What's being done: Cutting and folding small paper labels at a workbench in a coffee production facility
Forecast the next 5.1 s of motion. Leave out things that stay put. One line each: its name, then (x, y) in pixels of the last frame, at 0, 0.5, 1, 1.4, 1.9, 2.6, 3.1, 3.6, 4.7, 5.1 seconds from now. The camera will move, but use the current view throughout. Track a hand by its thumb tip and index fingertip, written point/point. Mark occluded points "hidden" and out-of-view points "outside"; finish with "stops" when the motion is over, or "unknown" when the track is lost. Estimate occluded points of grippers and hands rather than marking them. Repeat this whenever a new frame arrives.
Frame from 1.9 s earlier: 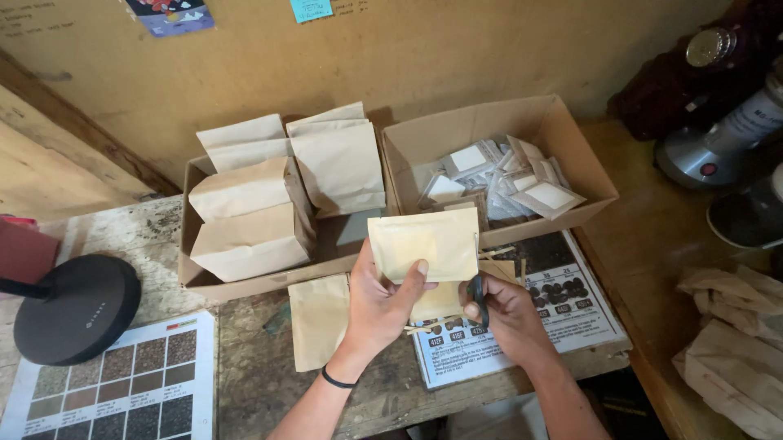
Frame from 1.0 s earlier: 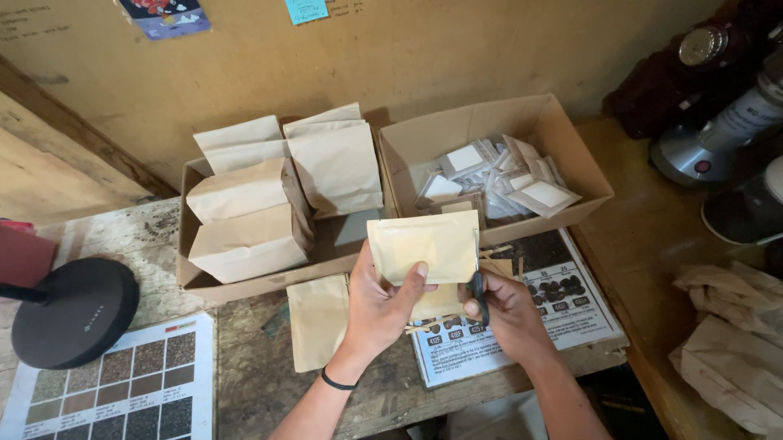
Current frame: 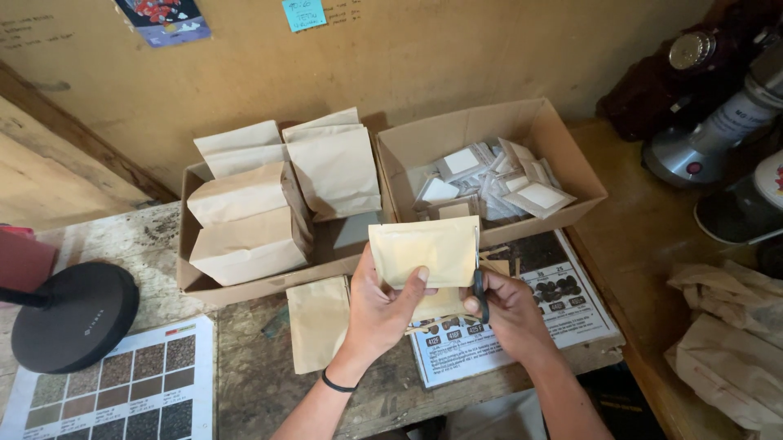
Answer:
green-and-black scissors: (480, 286) (484, 284) (488, 280) (489, 279) (505, 269) (448, 310) (450, 319) stops
tan paper pouch: (425, 253) (427, 256) (429, 260) (430, 262) (414, 243) (400, 235) (424, 252) (428, 263) (434, 276) (432, 271)
left hand: (424, 272)/(409, 235) (428, 274)/(412, 236) (431, 277)/(418, 242) (433, 279)/(420, 244) (411, 262)/(402, 236) (379, 254)/(382, 225) (406, 266)/(412, 237) (384, 256)/(408, 247) (396, 263)/(418, 277) (384, 257)/(394, 288)
right hand: (460, 301)/(464, 305) (465, 300)/(452, 280) (468, 299)/(457, 280) (468, 299)/(457, 276) (478, 291)/(483, 295) (464, 332)/(470, 323) (468, 276)/(473, 262) (476, 280)/(469, 269) (451, 299)/(449, 282) (452, 296)/(448, 270)

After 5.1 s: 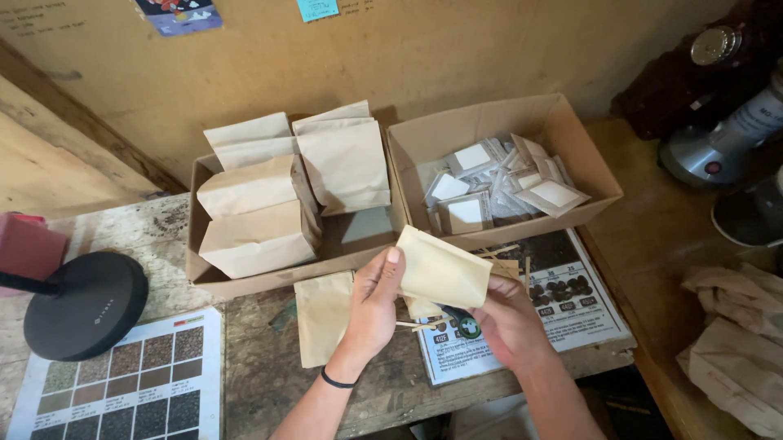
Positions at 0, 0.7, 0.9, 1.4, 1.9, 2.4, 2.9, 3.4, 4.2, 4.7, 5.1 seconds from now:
tan paper pouch: (443, 269) (403, 251) (403, 250) (401, 243) (451, 277) (444, 284) (428, 296) (436, 286) (423, 277) (412, 306) (314, 330)
white sachet in clear wrapper: hidden (488, 271) (493, 279) (491, 244) (485, 173) stops
left hand: (395, 254)/(404, 285) (350, 249)/(368, 241) (350, 248)/(368, 241) (353, 244)/(382, 242) (433, 269)/(437, 282) (428, 265)/(437, 273) (406, 258)/(418, 267) (432, 271)/(423, 285) (398, 256)/(405, 276) (399, 282)/(388, 298) (297, 302)/(294, 318)
right hand: (462, 295)/(458, 268) (504, 272)/(488, 256) (504, 274)/(482, 260) (501, 244)/(504, 235) (450, 276)/(446, 253) (457, 268)/(452, 261) (444, 280)/(440, 281) (455, 262)/(451, 263) (431, 306)/(430, 286) (438, 276)/(446, 288) (342, 306)/(346, 301)

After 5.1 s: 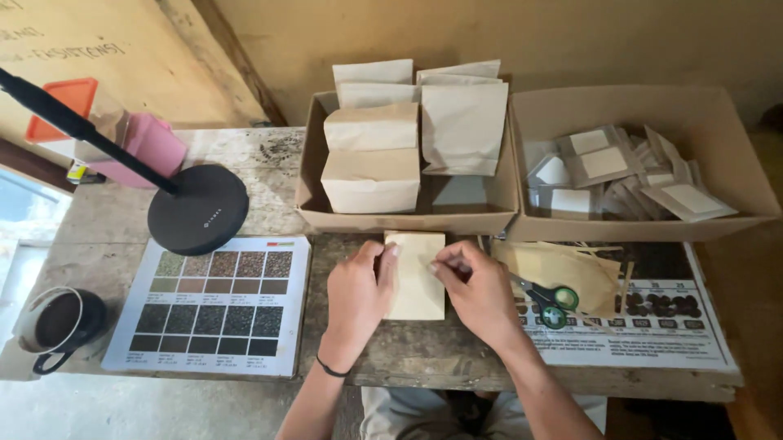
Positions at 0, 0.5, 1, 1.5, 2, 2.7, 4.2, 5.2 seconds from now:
green-and-black scissors: (544, 298) (544, 298) (544, 298) (534, 290) (604, 286) (628, 306) (667, 281) (650, 280)
tan paper pouch: (557, 269) (557, 269) (557, 269) (557, 269) (556, 272) (586, 279) (575, 244) (581, 246)
left hand: (394, 249)/(385, 264) (394, 252)/(375, 253) (406, 285)/(407, 251) (456, 281)/(451, 259) (515, 277)/(496, 251) (530, 259)/(511, 250) (540, 243)/(537, 243) (544, 241)/(546, 241)
right hand: (433, 265)/(438, 261) (433, 261)/(436, 248) (417, 298)/(418, 266) (516, 299)/(525, 276) (590, 291)/(592, 271) (618, 272)/(602, 280) (662, 288)/(672, 257) (618, 282)/(651, 291)

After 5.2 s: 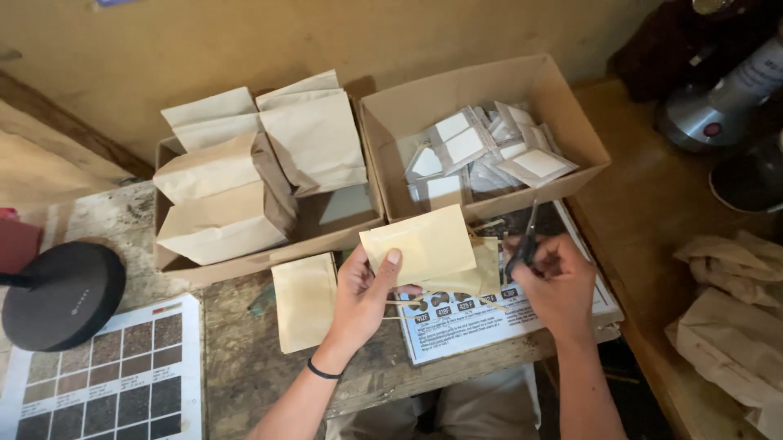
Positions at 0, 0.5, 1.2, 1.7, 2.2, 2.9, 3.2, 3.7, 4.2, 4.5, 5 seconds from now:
green-and-black scissors: (525, 248) (503, 245) (480, 250) (459, 279) (444, 287) stops
tan paper pouch: (418, 247) (402, 249) (411, 256) (370, 226) (366, 222) (371, 226) (366, 229) stops
left hand: (394, 247)/(403, 244) (379, 245)/(389, 250) (355, 248)/(368, 270) (348, 241)/(345, 243) (344, 239)/(344, 239) (350, 243)/(349, 239) (354, 247)/(358, 224) (360, 248)/(357, 224) stops
right hand: (493, 259)/(520, 262) (471, 263)/(489, 232) (451, 260)/(475, 231) (439, 316)/(439, 288) (440, 319)/(437, 303) (436, 317)/(434, 304) (435, 319)/(433, 304) stops

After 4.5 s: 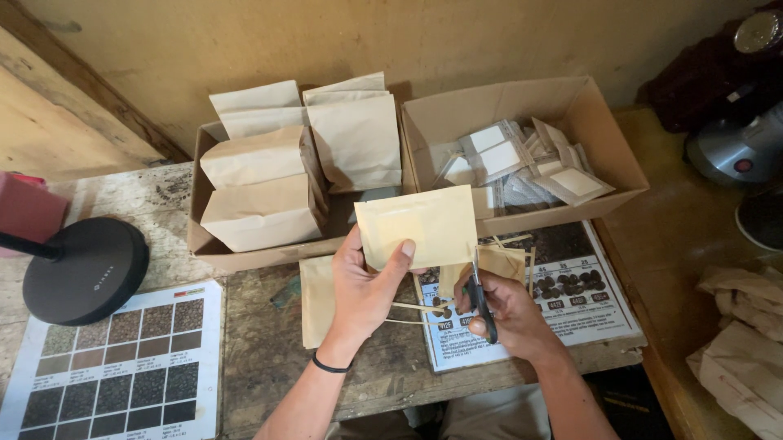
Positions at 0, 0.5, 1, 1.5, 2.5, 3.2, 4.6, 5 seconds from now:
right hand: (470, 323)/(466, 310) (469, 323)/(463, 310) (467, 325)/(464, 310) (463, 326)/(460, 308) (461, 317)/(462, 313) (454, 315)/(464, 316) stops

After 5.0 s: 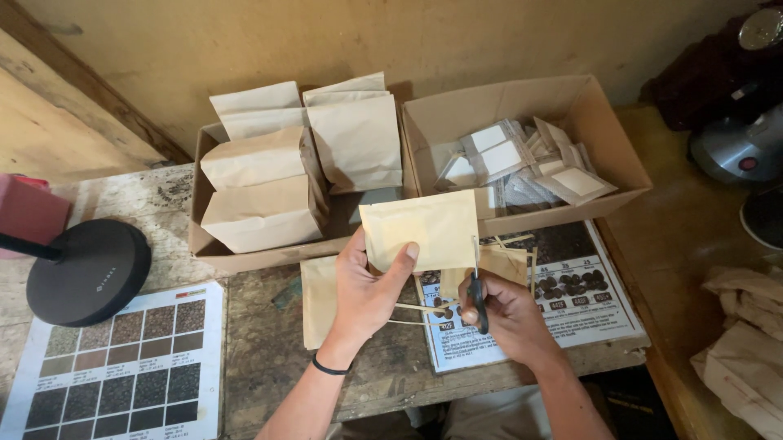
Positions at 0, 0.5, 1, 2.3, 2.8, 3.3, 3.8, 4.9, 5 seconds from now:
green-and-black scissors: (477, 291) (480, 291) (481, 292) (484, 291) (487, 291) stops
tan paper pouch: (420, 231) (421, 234) (425, 238) (431, 244) (433, 246) (435, 248) (436, 251) (440, 257) (439, 258)
left hand: (412, 247)/(408, 231) (416, 249)/(412, 224) (418, 252)/(414, 229) (424, 256)/(419, 233) (427, 260)/(425, 236) (428, 260)/(426, 238) (430, 263)/(425, 240) (433, 269)/(432, 239) (433, 269)/(431, 241)
right hand: (457, 311)/(467, 316) (459, 308)/(464, 315) (459, 308)/(468, 312) (462, 305)/(468, 309) (467, 307)/(471, 310) (466, 304)/(472, 306) (468, 304)/(472, 306) (471, 303)/(462, 280) (468, 302)/(465, 287)

